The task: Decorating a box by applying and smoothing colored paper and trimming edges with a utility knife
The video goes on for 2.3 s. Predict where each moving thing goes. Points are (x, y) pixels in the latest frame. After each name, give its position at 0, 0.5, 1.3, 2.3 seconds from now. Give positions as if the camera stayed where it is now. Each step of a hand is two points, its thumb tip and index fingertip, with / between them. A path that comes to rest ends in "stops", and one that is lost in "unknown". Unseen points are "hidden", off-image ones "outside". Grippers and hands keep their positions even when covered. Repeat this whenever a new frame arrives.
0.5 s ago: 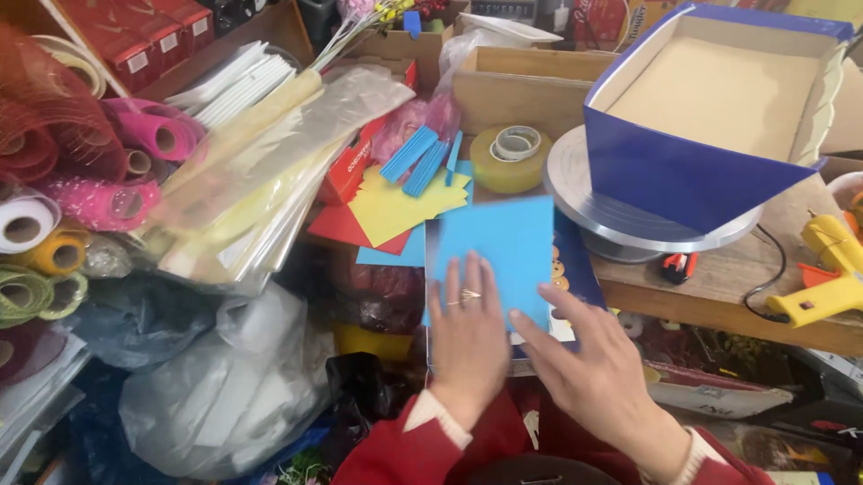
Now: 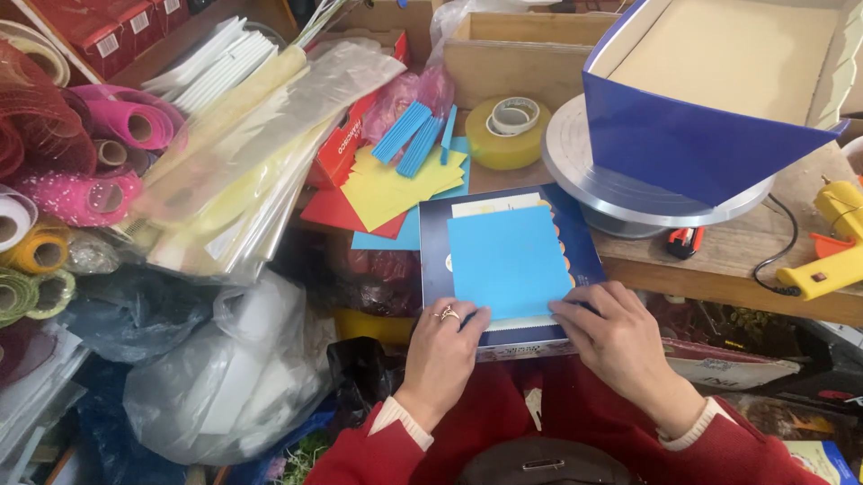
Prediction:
left hand: (469, 324)/(486, 311) (481, 306)/(485, 304) (484, 319)/(489, 302) (518, 360)/(492, 305)
right hand: (556, 317)/(552, 305) (550, 297)/(548, 292) (553, 300)/(550, 294) (568, 321)/(564, 298)

